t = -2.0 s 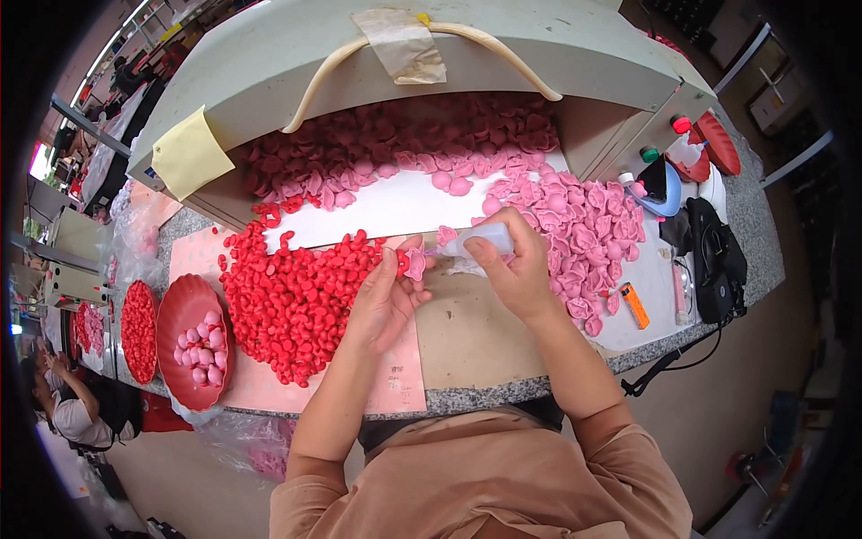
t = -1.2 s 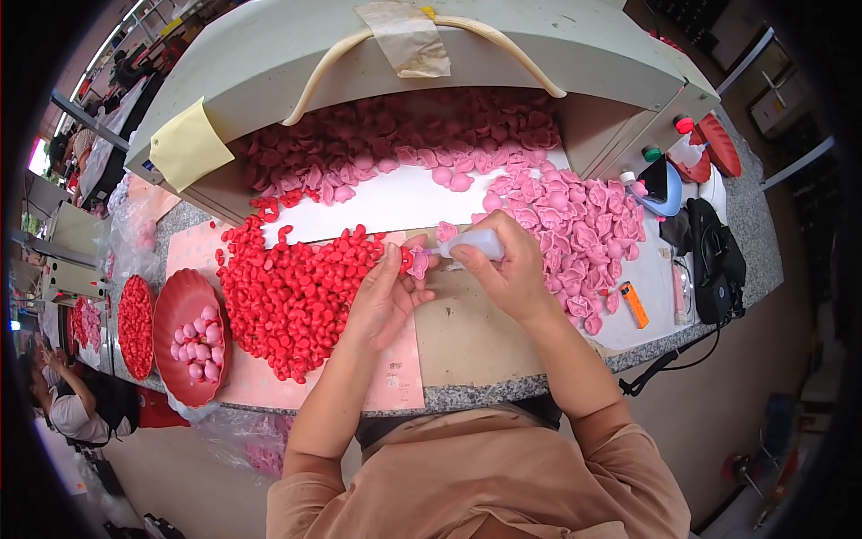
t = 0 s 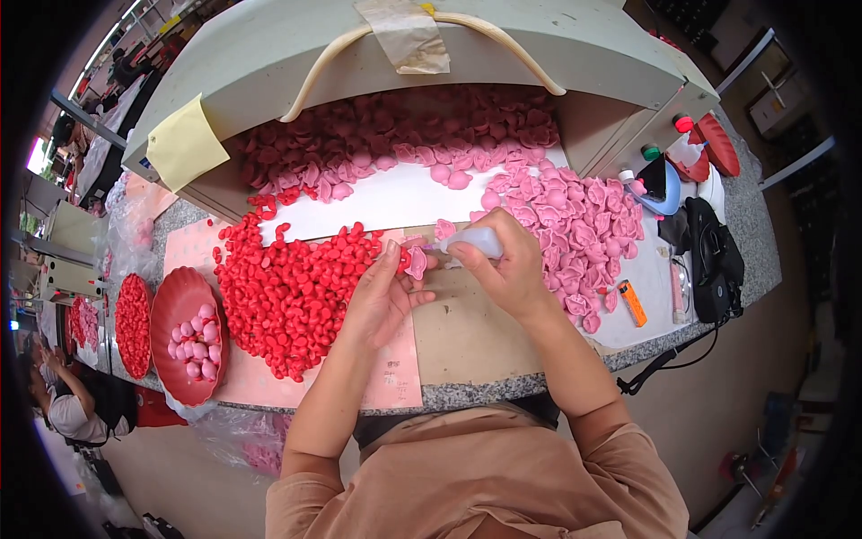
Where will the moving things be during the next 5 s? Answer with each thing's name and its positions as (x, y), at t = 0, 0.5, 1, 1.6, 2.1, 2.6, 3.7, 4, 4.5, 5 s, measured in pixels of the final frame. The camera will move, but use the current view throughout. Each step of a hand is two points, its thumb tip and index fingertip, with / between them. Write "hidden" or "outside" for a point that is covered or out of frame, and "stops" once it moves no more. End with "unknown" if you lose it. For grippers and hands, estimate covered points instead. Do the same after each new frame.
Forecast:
small translucent glue bottle: (474, 243) (474, 243) (474, 243) (477, 243) (477, 243) (479, 242) (470, 249) (476, 245) (509, 220) (539, 198)
pink toy shell with red feet: (414, 261) (412, 259) (410, 254) (414, 246) (410, 241) (407, 240) (406, 239) (406, 238) (409, 240) (383, 231)
left hand: (388, 244)/(421, 242) (387, 244)/(420, 239) (383, 244)/(414, 237) (394, 250)/(408, 227) (393, 249)/(403, 224) (390, 247)/(400, 222) (392, 246)/(398, 220) (392, 247)/(398, 219) (393, 248)/(403, 222) (359, 237)/(376, 216)

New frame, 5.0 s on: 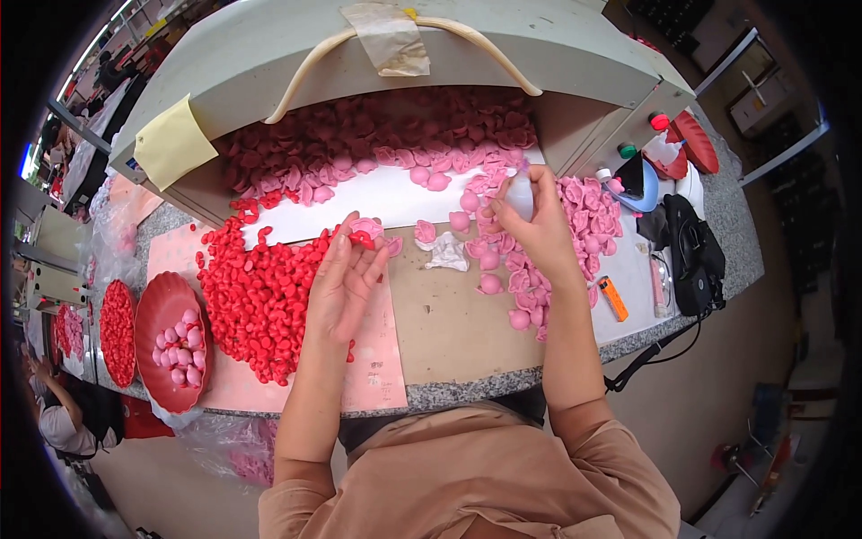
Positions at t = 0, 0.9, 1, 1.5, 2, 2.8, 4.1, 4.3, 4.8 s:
small translucent glue bottle: (519, 197) (419, 299) (443, 290) (439, 290) (470, 240) (466, 245) (462, 241) (463, 239) (450, 285)
pink toy shell with red feet: (365, 232) (356, 227) (358, 225) (356, 224) (384, 242) (390, 246) (383, 243) (383, 240) (353, 229)
pink plastic half shell: hidden (404, 302) (415, 301) (419, 292) (422, 240) (429, 226) (418, 236) (417, 234) (449, 362)
left hand: (341, 238)/(358, 218) (332, 234)/(348, 211) (332, 234)/(349, 211) (331, 231)/(350, 214) (354, 242)/(381, 224) (359, 244)/(390, 225) (352, 240)/(383, 222) (352, 239)/(381, 220) (323, 233)/(355, 212)
right hand: (499, 200)/(514, 189) (419, 307)/(404, 295) (433, 300)/(417, 291) (425, 301)/(414, 282) (435, 253)/(421, 228) (451, 230)/(424, 209) (431, 243)/(415, 219) (426, 249)/(414, 224) (433, 300)/(428, 289)

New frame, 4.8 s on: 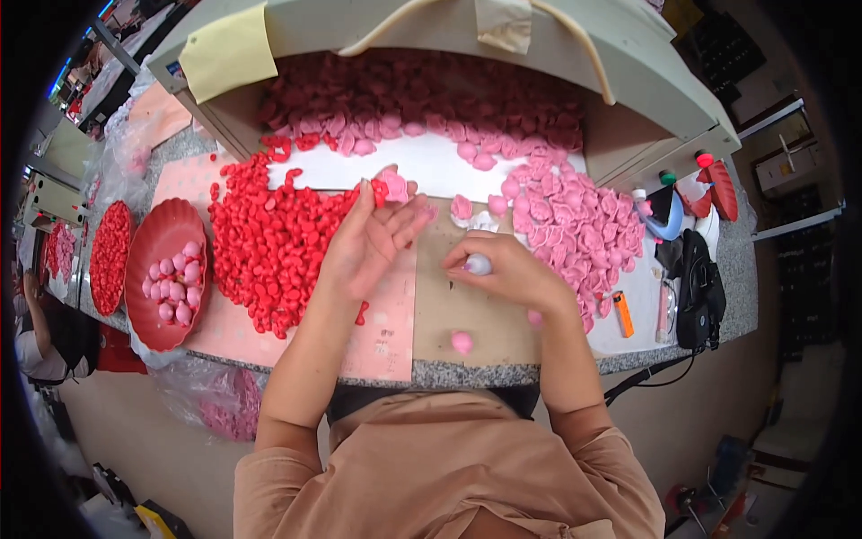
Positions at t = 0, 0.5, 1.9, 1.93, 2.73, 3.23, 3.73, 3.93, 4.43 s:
small translucent glue bottle: (478, 264) (495, 377) (486, 246) (487, 247) (488, 242) (480, 258) (488, 254) (485, 256) (487, 248)
pink toy shell with red feet: (391, 187) (379, 178) (438, 222) (439, 223) (442, 224) (441, 238) (437, 238) (435, 242) (441, 233)
pink plastic half shell: (462, 342) hidden (448, 221) (449, 222) (448, 227) (446, 240) (433, 241) (429, 245) (434, 236)
left hand: (360, 184)/(395, 171) (343, 180)/(384, 171) (419, 212)/(441, 201) (419, 213)/(441, 201) (434, 233)/(437, 210) (437, 250)/(440, 232) (423, 252)/(420, 218) (424, 259)/(421, 222) (423, 249)/(423, 217)
right hand: (458, 275)/(455, 264) (480, 373)/(460, 356) (452, 239)/(453, 204) (452, 239)/(453, 204) (448, 246)/(451, 205) (441, 259)/(447, 222) (437, 263)/(439, 226) (439, 262)/(438, 228) (442, 250)/(442, 220)

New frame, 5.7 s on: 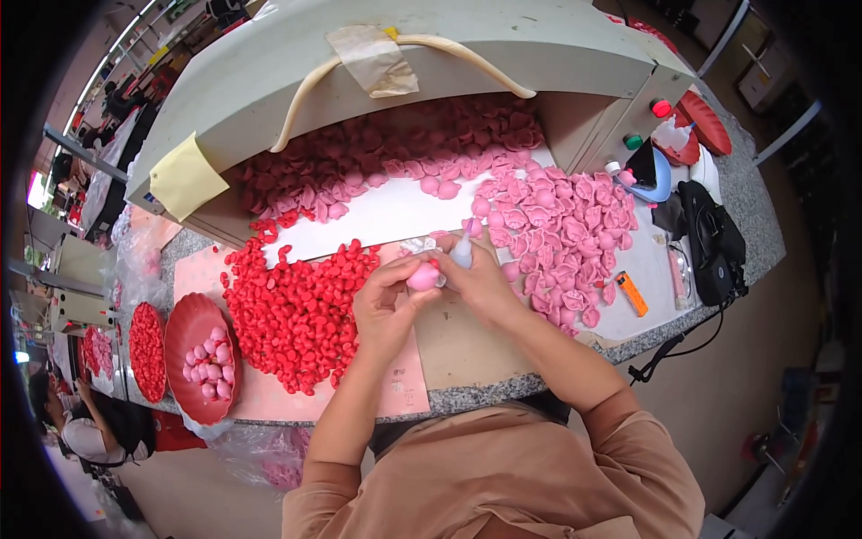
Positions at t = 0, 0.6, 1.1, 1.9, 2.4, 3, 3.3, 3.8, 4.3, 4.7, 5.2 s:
small translucent glue bottle: (461, 252) (458, 258) (486, 257) (456, 282) (471, 268) (468, 262) (458, 273) (457, 266) (460, 284) (442, 262) (453, 256)
pink toy shell with red feet: (424, 275) (409, 272) (401, 265) (416, 275) (374, 250) (402, 262) (414, 268) (411, 265) (376, 252) (384, 258) (395, 265)
pink plastic half shell: (423, 278) (408, 273) (397, 265) (411, 276) (369, 252) (401, 268) (409, 273) (405, 269) (373, 255) hidden hidden
crumpled white tissue: (422, 247) (421, 254) (447, 303) (447, 303) (447, 303) (447, 303) (447, 303) (447, 303) (446, 293) (405, 273) (418, 265)
left hand: (427, 292)/(410, 262) (417, 289)/(402, 257) (391, 278)/(393, 247) (407, 289)/(403, 262) (362, 259)/(372, 234) (394, 274)/(393, 246) (409, 286)/(400, 257) (415, 284)/(403, 254) (388, 264)/(368, 236) (409, 279)/(403, 250) (412, 282)/(404, 256)
right hand: (434, 251)/(431, 243) (435, 256)/(431, 247) (449, 279)/(435, 252) (418, 294)/(416, 263) (448, 288)/(437, 265) (430, 274)/(427, 248) (421, 289)/(418, 261) (424, 282)/(420, 257) (457, 292)/(442, 274) (419, 257)/(419, 235) (419, 264)/(422, 243)

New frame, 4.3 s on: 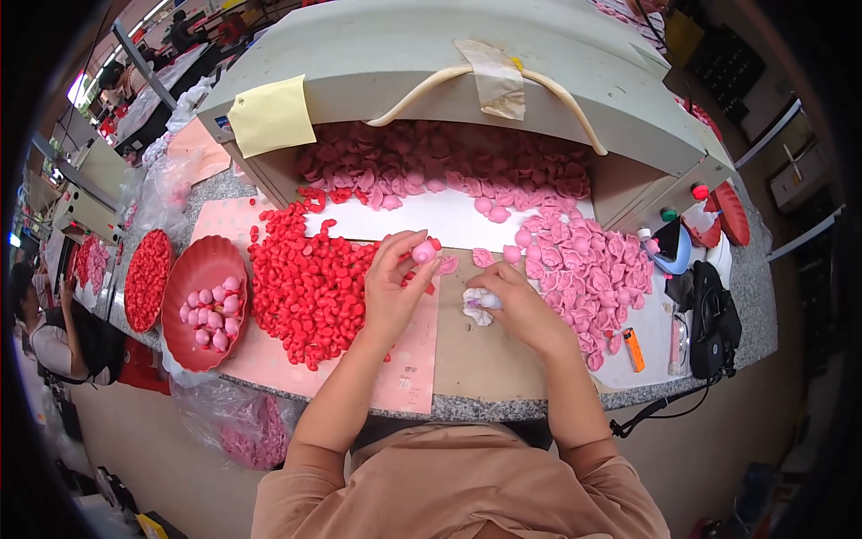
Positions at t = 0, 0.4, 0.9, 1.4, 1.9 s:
small translucent glue bottle: (490, 302) (485, 276) (495, 273) (498, 270) (515, 267)
pink toy shell with red feet: (426, 251) (432, 258) (441, 267) (450, 276) (431, 254)
crumpled white tissue: (477, 306) (453, 275) (465, 272) (472, 264) (484, 260)
left hand: (434, 264)/(423, 234) (447, 284)/(451, 256) (449, 288)/(450, 261) (453, 281)/(451, 259) (405, 248)/(434, 252)
right hand: (485, 308)/(476, 288) (466, 265)/(470, 246) (465, 272)/(470, 255) (471, 267)/(479, 251) (488, 257)/(493, 243)

